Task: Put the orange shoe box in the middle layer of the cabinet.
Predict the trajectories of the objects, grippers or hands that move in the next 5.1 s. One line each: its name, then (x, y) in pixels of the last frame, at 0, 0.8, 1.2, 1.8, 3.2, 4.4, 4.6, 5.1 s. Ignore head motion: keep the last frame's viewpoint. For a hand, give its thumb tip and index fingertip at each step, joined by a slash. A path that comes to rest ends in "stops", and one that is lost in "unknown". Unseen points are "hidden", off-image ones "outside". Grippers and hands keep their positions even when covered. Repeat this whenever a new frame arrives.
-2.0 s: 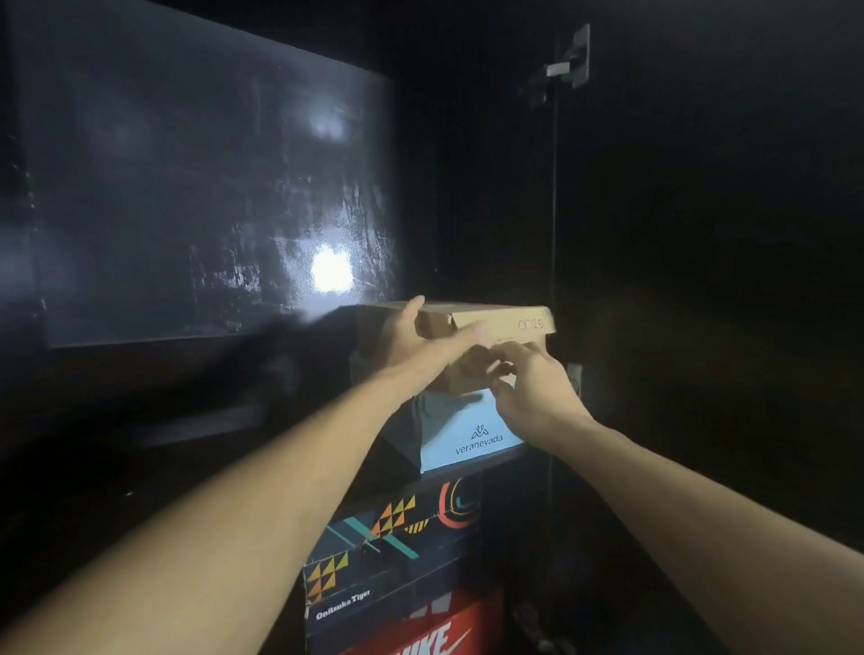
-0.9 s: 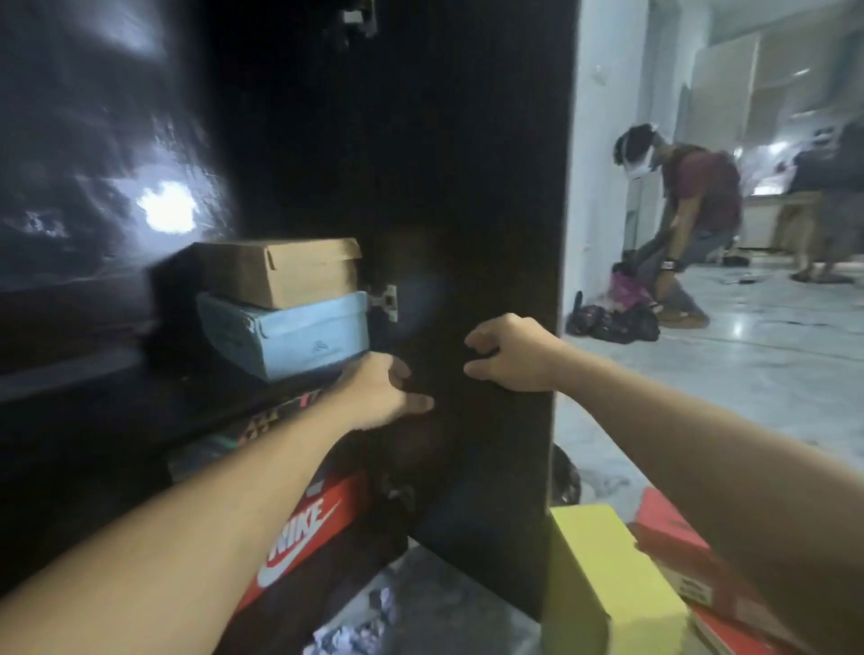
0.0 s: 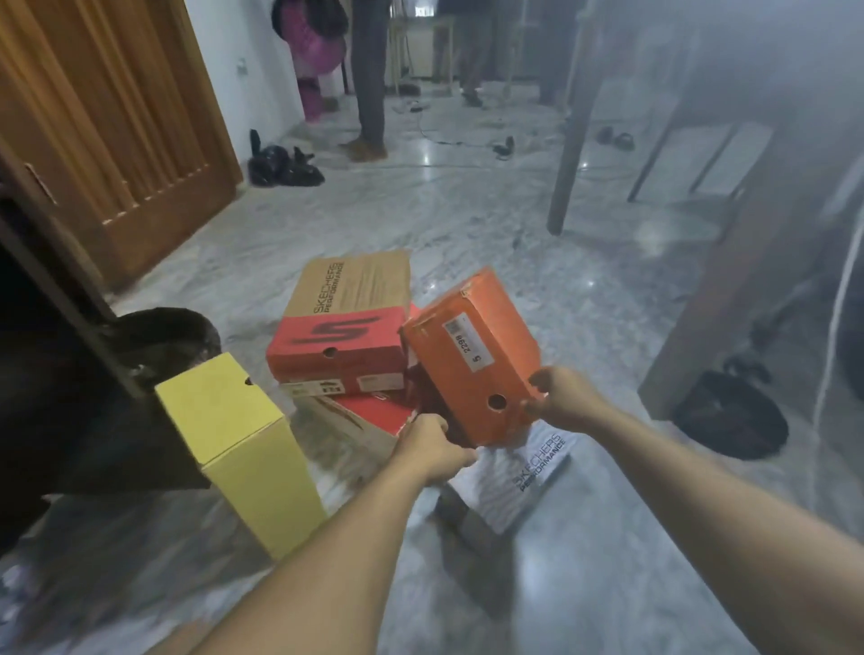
orange Dr. Osha shoe box: (475, 355) (474, 339) (544, 328) (602, 422) (711, 521) (606, 555) stops
white wave-patterned Skechers shoe box: (513, 479) (513, 479) (513, 479) (513, 479) (513, 479) (521, 442) (505, 439) (511, 441)
left hand: (478, 451)/(455, 440) (445, 349)/(457, 369) (492, 358)/(502, 379) (526, 457)/(486, 438) (605, 556)/(597, 540) (486, 495)/(458, 489) (483, 486)/(456, 479) (445, 448)/(427, 450)
right hand: (519, 408)/(528, 396) (480, 337)/(479, 309) (573, 385)/(593, 349) (643, 521)/(611, 534) outside (567, 434)/(573, 421) (546, 435)/(565, 422) (556, 414)/(573, 376)

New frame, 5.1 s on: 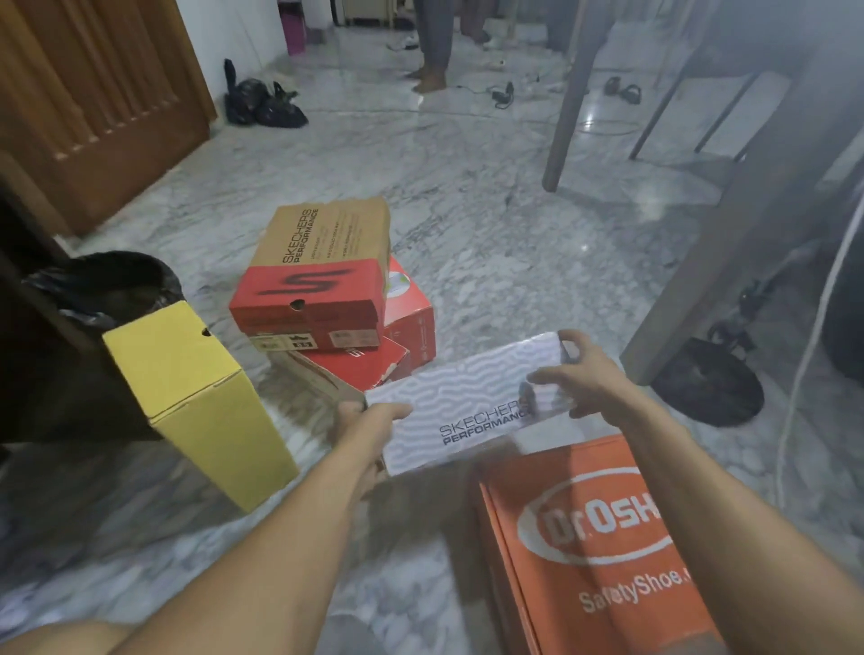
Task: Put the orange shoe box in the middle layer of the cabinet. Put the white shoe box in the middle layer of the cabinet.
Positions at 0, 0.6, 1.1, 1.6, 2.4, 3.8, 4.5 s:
orange Dr. Osha shoe box: (594, 547) (594, 547) (594, 547) (594, 547) (594, 547) (594, 547) (632, 572)
white wave-patterned Skechers shoe box: (470, 402) (292, 359) outside outside outside outside outside
left hand: (412, 408)/(393, 410) (30, 414)/outside unknown
right hand: (530, 376)/(551, 338) (381, 324)/(387, 241) unknown

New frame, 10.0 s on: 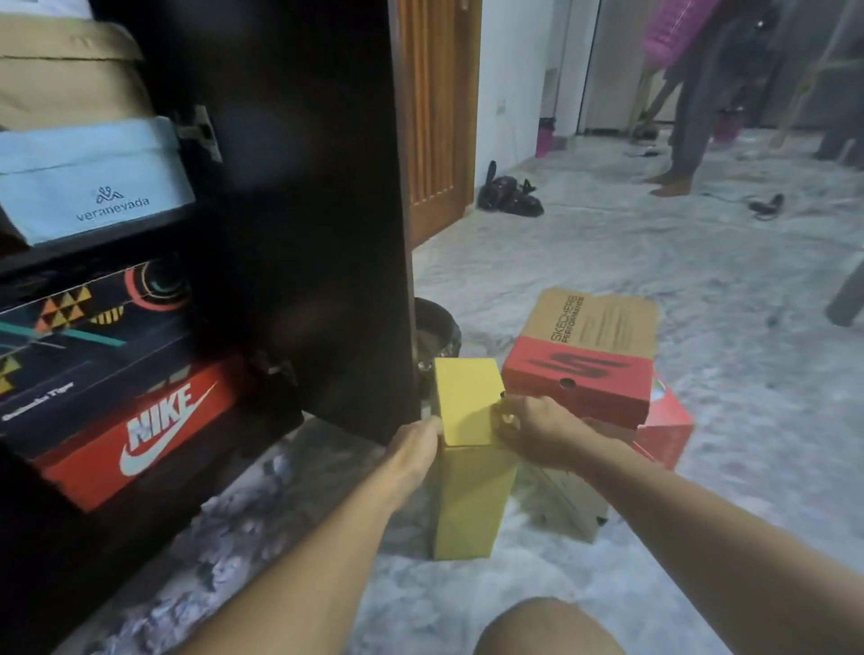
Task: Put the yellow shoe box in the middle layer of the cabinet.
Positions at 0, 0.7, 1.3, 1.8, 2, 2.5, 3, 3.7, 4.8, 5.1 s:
yellow shoe box: (473, 456) (496, 456) (477, 484) (239, 484) outside hidden outside outside outside outside
left hand: (444, 423)/(454, 447) (446, 505)/(447, 525) (422, 518)/(414, 536) (111, 443)/(124, 452) outside unknown
right hand: (496, 425)/(496, 428) (539, 437)/(558, 438) (522, 409)/(530, 378) (361, 450)/(387, 381) (212, 392)/(252, 239) outside outside outside (205, 227)/(218, 204) (494, 287)/(497, 272)

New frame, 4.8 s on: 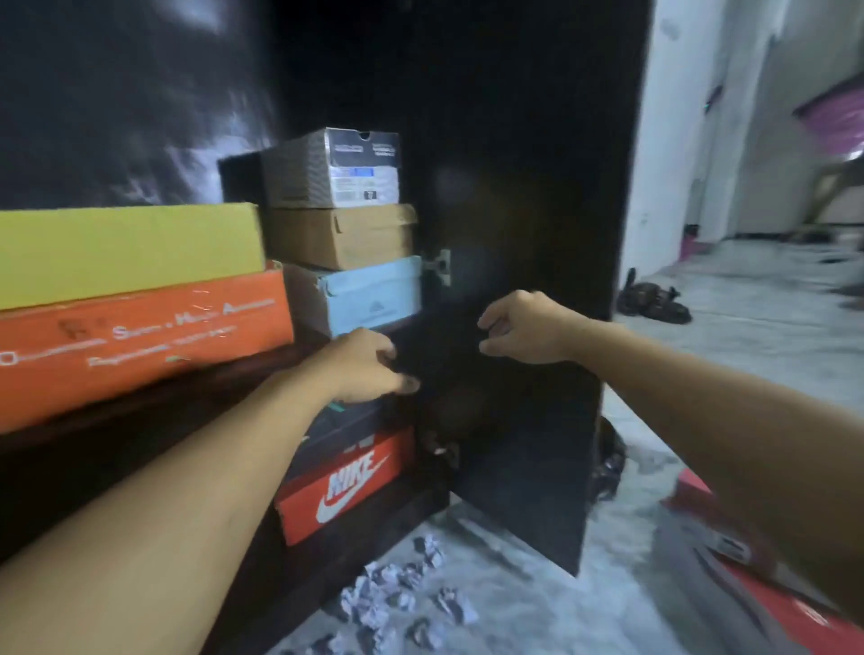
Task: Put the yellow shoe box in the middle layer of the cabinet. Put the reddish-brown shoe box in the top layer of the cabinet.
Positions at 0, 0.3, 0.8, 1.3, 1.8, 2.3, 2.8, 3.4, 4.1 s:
red and brown Skechers shoe box: (722, 520) (722, 520) outside (851, 477) (856, 496) outside hidden (502, 198) (118, 106)
left hand: (425, 386)/(399, 370) (626, 464)/(591, 431) (780, 535)/(719, 492) (761, 519)/(706, 516) (729, 520)/(699, 501) (796, 512)/(704, 456) (712, 434)/(665, 397) (324, 252)/(280, 188) outside
right hand: (479, 347)/(481, 328) (709, 416)/(706, 400) outside (820, 571)/(801, 550) outside outside outside (615, 242)/(641, 155) (265, 126)/(285, 67)

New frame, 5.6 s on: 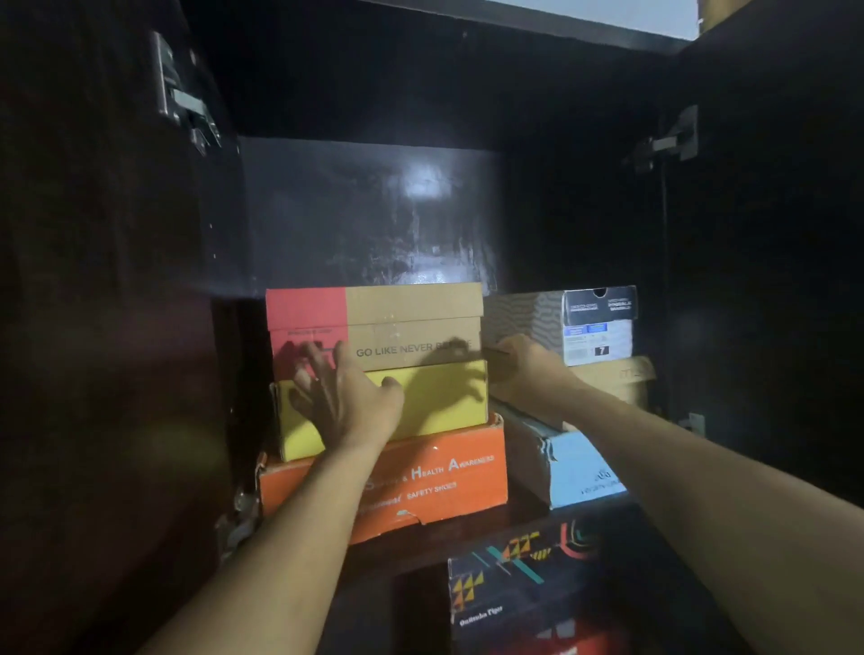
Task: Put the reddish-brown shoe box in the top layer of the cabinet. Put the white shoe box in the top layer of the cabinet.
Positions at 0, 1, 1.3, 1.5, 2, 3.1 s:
left hand: (387, 380)/(346, 345) outside outside outside outside outside

